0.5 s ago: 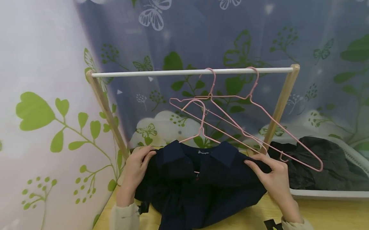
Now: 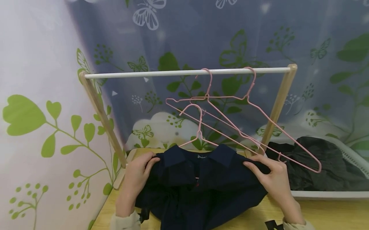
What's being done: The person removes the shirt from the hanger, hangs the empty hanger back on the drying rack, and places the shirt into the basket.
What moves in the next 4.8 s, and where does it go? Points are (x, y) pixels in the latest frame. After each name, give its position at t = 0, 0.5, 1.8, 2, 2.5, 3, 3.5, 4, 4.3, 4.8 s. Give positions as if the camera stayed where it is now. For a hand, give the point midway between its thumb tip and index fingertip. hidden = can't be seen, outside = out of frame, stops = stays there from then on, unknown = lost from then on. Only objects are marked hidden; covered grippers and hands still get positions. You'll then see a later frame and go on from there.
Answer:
navy blue shirt: (199, 185) (195, 191) (194, 192) (194, 192) (192, 190) (193, 189) (192, 190) (191, 193) stops
pink wire hanger: (199, 157) (184, 165) (173, 169) (174, 170) (170, 167) (171, 166) (170, 167) (175, 167) (180, 171) (180, 171)
left hand: (159, 158) (168, 157) (161, 156) (164, 157) (158, 154) (159, 153) (159, 154) (164, 155) (168, 157) (170, 157)
right hand: (243, 160) (231, 168) (235, 159) (229, 169) (232, 168) (226, 164) (226, 165) (220, 172) (218, 174) (223, 171)

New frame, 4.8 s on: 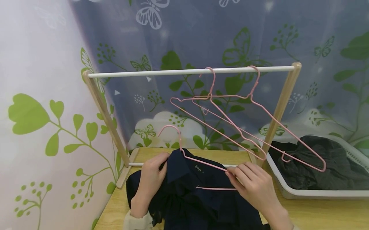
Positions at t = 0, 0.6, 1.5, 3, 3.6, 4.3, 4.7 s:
pink wire hanger: (184, 170) (214, 160) (243, 143) (199, 120) (204, 122) stops
left hand: (173, 156) (172, 157) (161, 154) (175, 156) (186, 160) (191, 166) (193, 179)
right hand: (227, 169) (261, 159) (292, 152) (227, 126) (233, 137) (248, 164) (227, 180)

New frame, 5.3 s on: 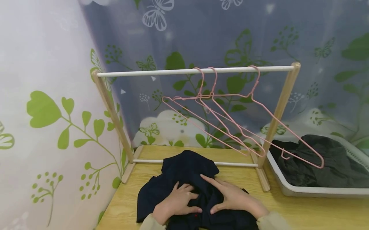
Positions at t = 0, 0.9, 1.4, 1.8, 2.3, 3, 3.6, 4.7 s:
navy blue shirt: (193, 193) (195, 193) (198, 193) (199, 200) (197, 201) (195, 201) (206, 207) (257, 185)
left hand: (201, 199) (172, 164) (179, 167) (192, 207) (191, 204) (186, 199) (200, 198) (237, 168)
right hand: (207, 189) (214, 194) (235, 205) (232, 195) (213, 189) (206, 193) (210, 191) (259, 171)

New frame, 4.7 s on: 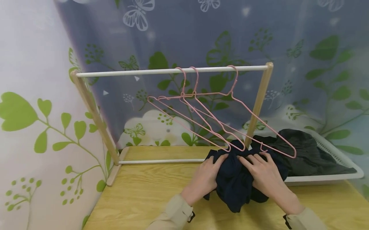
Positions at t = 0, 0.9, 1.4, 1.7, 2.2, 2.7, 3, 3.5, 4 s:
navy blue shirt: (239, 178) (272, 165) (294, 153) (296, 152) (288, 156) (287, 157) (288, 157) (290, 155) (292, 153)
left hand: (221, 163) (254, 150) (273, 145) (280, 153) (274, 159) (255, 153) (276, 159) (281, 165) (277, 169)
right hand: (241, 164) (277, 154) (300, 138) (299, 137) (292, 155) (288, 155) (286, 155) (289, 153) (280, 159)

